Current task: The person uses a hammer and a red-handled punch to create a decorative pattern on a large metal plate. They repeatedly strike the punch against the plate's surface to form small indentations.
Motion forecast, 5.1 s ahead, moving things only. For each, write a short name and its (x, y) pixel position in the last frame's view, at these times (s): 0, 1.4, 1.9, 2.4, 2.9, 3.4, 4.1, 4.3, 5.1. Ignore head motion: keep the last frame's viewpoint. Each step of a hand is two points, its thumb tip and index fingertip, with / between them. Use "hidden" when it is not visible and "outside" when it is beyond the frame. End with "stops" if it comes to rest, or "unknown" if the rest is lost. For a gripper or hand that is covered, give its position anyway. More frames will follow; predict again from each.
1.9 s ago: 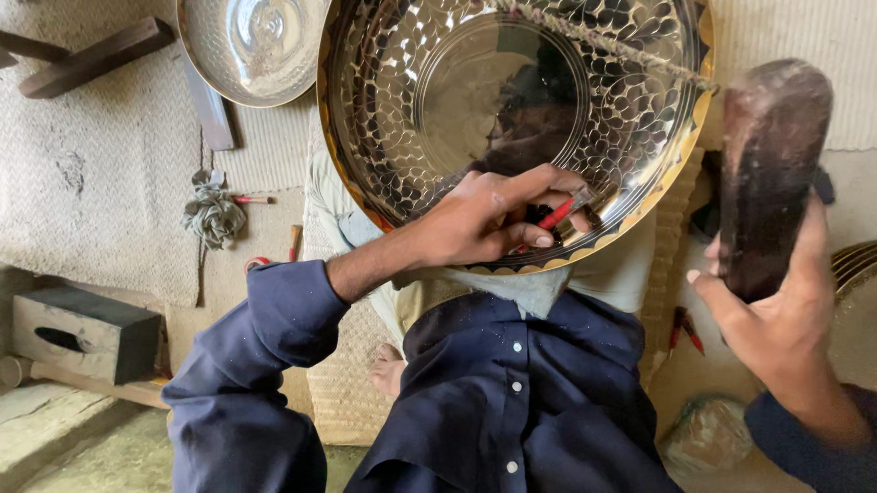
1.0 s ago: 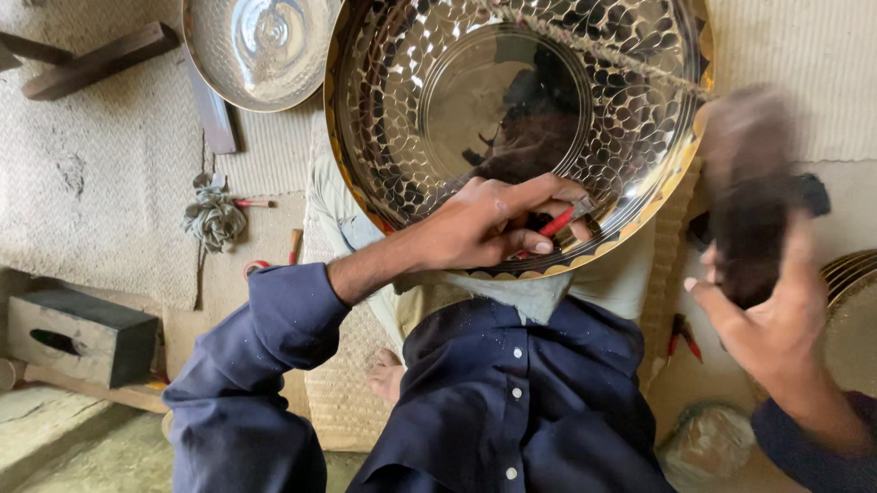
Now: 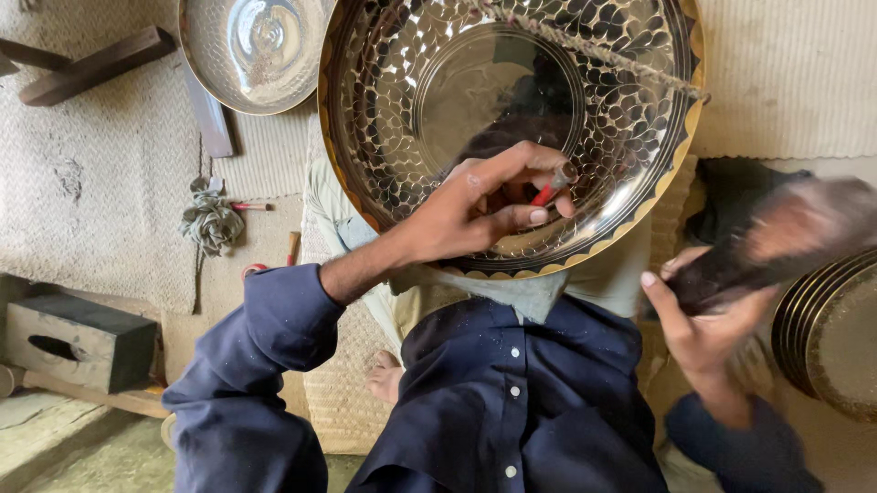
dark wooden mallet: (770, 244) (668, 204) (707, 183) (747, 159) (728, 164) (700, 175) (735, 155) (733, 158) (696, 191)
red-handled metal punch: (548, 193) (552, 206) (559, 207) (558, 207) (560, 206) (560, 206) (561, 208) (558, 213) (558, 217)
left hand: (548, 219)/(571, 168) (550, 238)/(567, 173) (556, 241)/(577, 173) (554, 241)/(574, 176) (554, 239)/(578, 175) (553, 238)/(579, 173) (555, 236)/(579, 180) (548, 238)/(572, 185) (548, 240)/(577, 185)
right hand: (652, 274)/(738, 238) (712, 268)/(742, 182) (704, 270)/(717, 176) (703, 272)/(754, 173) (705, 276)/(737, 174) (703, 266)/(735, 173) (703, 267)/(728, 166) (708, 260)/(744, 167) (704, 269)/(720, 169)

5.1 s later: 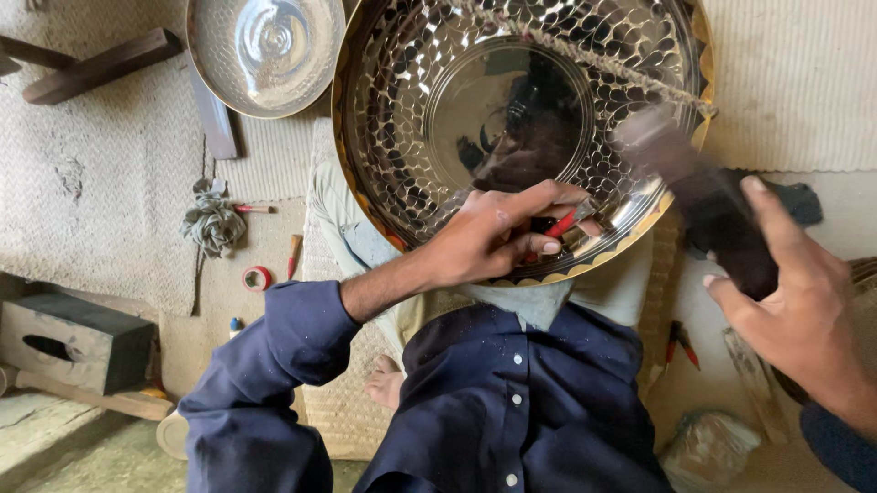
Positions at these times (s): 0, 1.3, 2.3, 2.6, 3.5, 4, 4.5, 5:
dark wooden mallet: (702, 200) (736, 196) (750, 178) (653, 217) (751, 260) (739, 239) (780, 191) (712, 147)
red-handled metal punch: (565, 223) (559, 207) (568, 215) (564, 220) (483, 150) (549, 193) (538, 188) (538, 191)
left hand: (554, 245)/(585, 191) (557, 233)/(572, 172) (559, 241)/(574, 188) (561, 243)/(578, 183) (497, 179)/(489, 113) (546, 223)/(560, 163) (542, 216)/(546, 160) (546, 215)/(546, 156)
right hand: (707, 277)/(727, 179) (672, 270)/(756, 221) (728, 282)/(763, 196) (715, 281)/(752, 196) (627, 269)/(698, 247) (640, 286)/(692, 270) (684, 271)/(751, 235) (695, 241)/(789, 138)

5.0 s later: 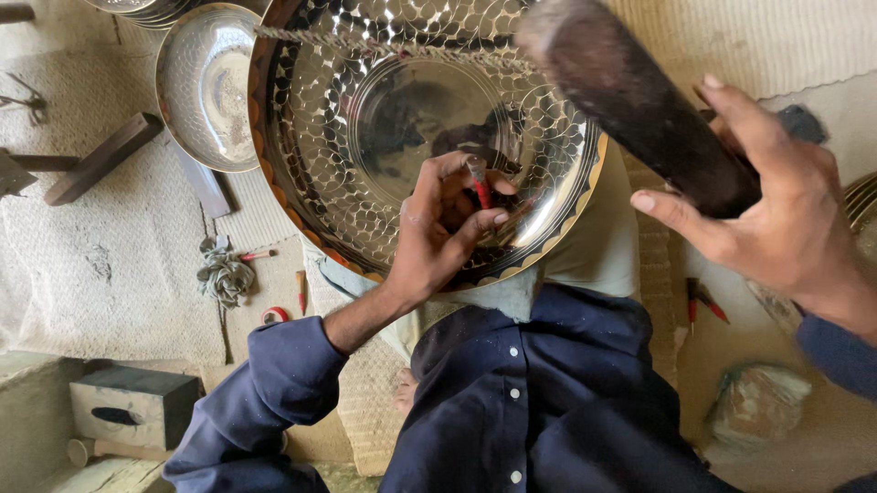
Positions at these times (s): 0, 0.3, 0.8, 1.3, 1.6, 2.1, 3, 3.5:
dark wooden mallet: (637, 107) (581, 115) (569, 146) (572, 109) (569, 139) (578, 119) (574, 121) (575, 149)
left hand: (496, 211)/(478, 155) (496, 212)/(479, 161) (498, 215)/(481, 172) (500, 214)/(482, 168) (499, 211)/(482, 170) (499, 214)/(486, 164) (499, 218)/(489, 167) (499, 219)/(495, 168)
right hand: (650, 204)/(708, 79) (665, 180)/(647, 81) (682, 180)/(606, 115) (679, 160)/(624, 66) (692, 175)/(607, 105) (680, 164)/(613, 74) (669, 169)/(623, 90) (679, 190)/(615, 116)

